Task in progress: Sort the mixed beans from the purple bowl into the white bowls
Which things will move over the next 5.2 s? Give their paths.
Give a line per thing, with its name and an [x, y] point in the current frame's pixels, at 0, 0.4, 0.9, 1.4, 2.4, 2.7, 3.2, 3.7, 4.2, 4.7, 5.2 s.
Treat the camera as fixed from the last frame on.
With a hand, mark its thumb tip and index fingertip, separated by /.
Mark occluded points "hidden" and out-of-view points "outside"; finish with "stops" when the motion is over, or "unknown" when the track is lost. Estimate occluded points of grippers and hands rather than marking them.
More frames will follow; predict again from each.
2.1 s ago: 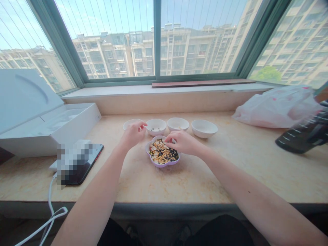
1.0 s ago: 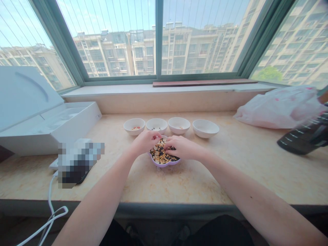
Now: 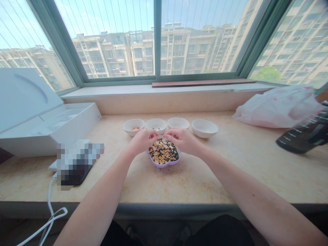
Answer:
small pale bean: [165, 135] [170, 128] [169, 128] [174, 126] [178, 125] [182, 124] hidden hidden hidden hidden hidden
small yellow bean: hidden hidden hidden hidden hidden hidden hidden hidden [163, 135] [148, 118] [143, 118]
left hand: [158, 138]/[159, 140] [158, 138]/[159, 141] [157, 137]/[159, 140] [155, 138]/[157, 139] [153, 140]/[155, 144] [153, 140]/[155, 144] [155, 141]/[157, 145] [156, 146]/[159, 149] [163, 138]/[164, 140] [151, 117]/[150, 122] [147, 114]/[148, 125]
right hand: [166, 137]/[165, 142] [171, 130]/[168, 129] [171, 129]/[170, 130] [172, 124]/[174, 132] [178, 124]/[179, 130] [182, 123]/[181, 125] [182, 124]/[180, 123] [172, 131]/[170, 133] [170, 133]/[169, 135] stops

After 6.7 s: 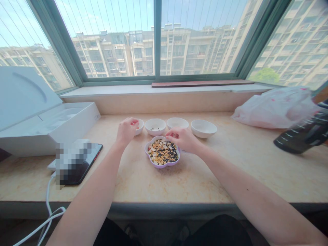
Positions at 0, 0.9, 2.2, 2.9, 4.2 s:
left hand: [139, 123]/[140, 124] [150, 132]/[153, 131] [154, 135]/[157, 135] [154, 135]/[158, 137] [157, 141]/[158, 145]
right hand: [167, 138]/[166, 139] [167, 154]/[165, 157] [174, 119]/[178, 129] [176, 118]/[178, 127] [175, 127]/[174, 129]

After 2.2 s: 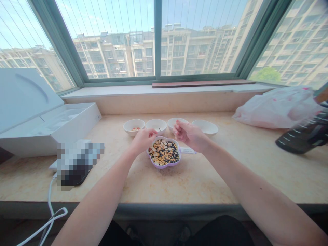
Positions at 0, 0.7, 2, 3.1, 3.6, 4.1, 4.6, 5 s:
small reddish bean: hidden hidden hidden hidden hidden [156, 124] [150, 118] [155, 123]
left hand: [155, 136]/[158, 136] [155, 136]/[159, 137] [158, 141]/[158, 145] [152, 152]/[152, 155] [155, 146]/[154, 151] [156, 121]/[156, 127] [150, 117]/[152, 119] [155, 123]/[152, 124]
right hand: [175, 119]/[179, 130] [177, 118]/[179, 128] [176, 127]/[175, 129] [174, 130]/[172, 131] [170, 134]/[169, 136] stops

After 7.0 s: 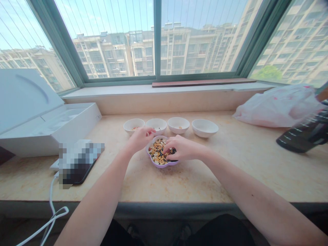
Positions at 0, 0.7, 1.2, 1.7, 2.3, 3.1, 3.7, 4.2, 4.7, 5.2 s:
small pale bean: hidden hidden [162, 153] [174, 124] [180, 118] [165, 134] [175, 125] hidden hidden hidden
left hand: [154, 134]/[156, 135] [158, 138]/[160, 140] [158, 138]/[160, 139] [157, 138]/[160, 139] [157, 138]/[159, 140] [159, 138]/[160, 140] [158, 138]/[160, 140] [161, 144]/[163, 145] [160, 153]/[162, 156] [161, 147]/[163, 149]
right hand: [168, 158]/[164, 159] [163, 161]/[159, 163] [162, 154]/[163, 157] [172, 122]/[175, 135] [179, 115]/[181, 127] [167, 135]/[168, 137] [175, 126]/[174, 128] [182, 126]/[177, 124] [175, 128]/[173, 128] [174, 129]/[172, 130]

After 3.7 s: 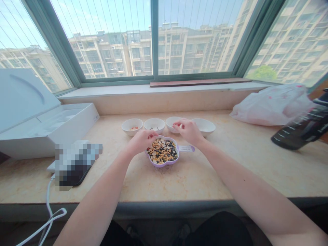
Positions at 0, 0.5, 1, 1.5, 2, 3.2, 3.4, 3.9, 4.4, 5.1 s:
small black bean: hidden hidden hidden hidden [159, 132] [137, 116] [139, 117] [149, 126] hidden hidden
left hand: [157, 138]/[159, 140] [159, 144]/[161, 144] [159, 152]/[161, 155] [160, 147]/[161, 149] [157, 134]/[158, 135] [136, 115]/[138, 121] [139, 115]/[141, 121] [149, 126]/[149, 126] [152, 127]/[155, 124] [158, 139]/[164, 139]
right hand: [174, 126]/[173, 127] [180, 126]/[175, 124] [174, 127]/[171, 128] [172, 128]/[171, 130] [171, 129]/[170, 130] [169, 132]/[168, 132] [168, 133]/[166, 135] [165, 139]/[166, 143] [165, 139]/[164, 142] [170, 154]/[166, 157]

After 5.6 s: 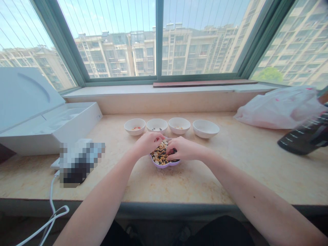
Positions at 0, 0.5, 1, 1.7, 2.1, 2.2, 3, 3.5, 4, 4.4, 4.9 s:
small pale bean: hidden [166, 147] [172, 131] [171, 128] [170, 128] [170, 128] [174, 126] [183, 123] [183, 124] hidden hidden
left hand: [161, 141]/[167, 143] [161, 139]/[165, 141] [160, 139]/[164, 141] [160, 139]/[164, 141] [160, 139]/[164, 141] [160, 139]/[165, 141] [160, 139]/[164, 141] [161, 140]/[164, 142] [161, 140]/[164, 143] [161, 146]/[165, 147] [161, 148]/[163, 151]
right hand: [169, 159]/[169, 162] [168, 149]/[166, 153] [174, 129]/[174, 138] [173, 129]/[170, 128] [172, 131]/[169, 131] [172, 130]/[169, 130] [175, 124]/[174, 127] [183, 124]/[182, 126] [183, 126]/[182, 126] [174, 130]/[173, 132] [171, 133]/[170, 136]

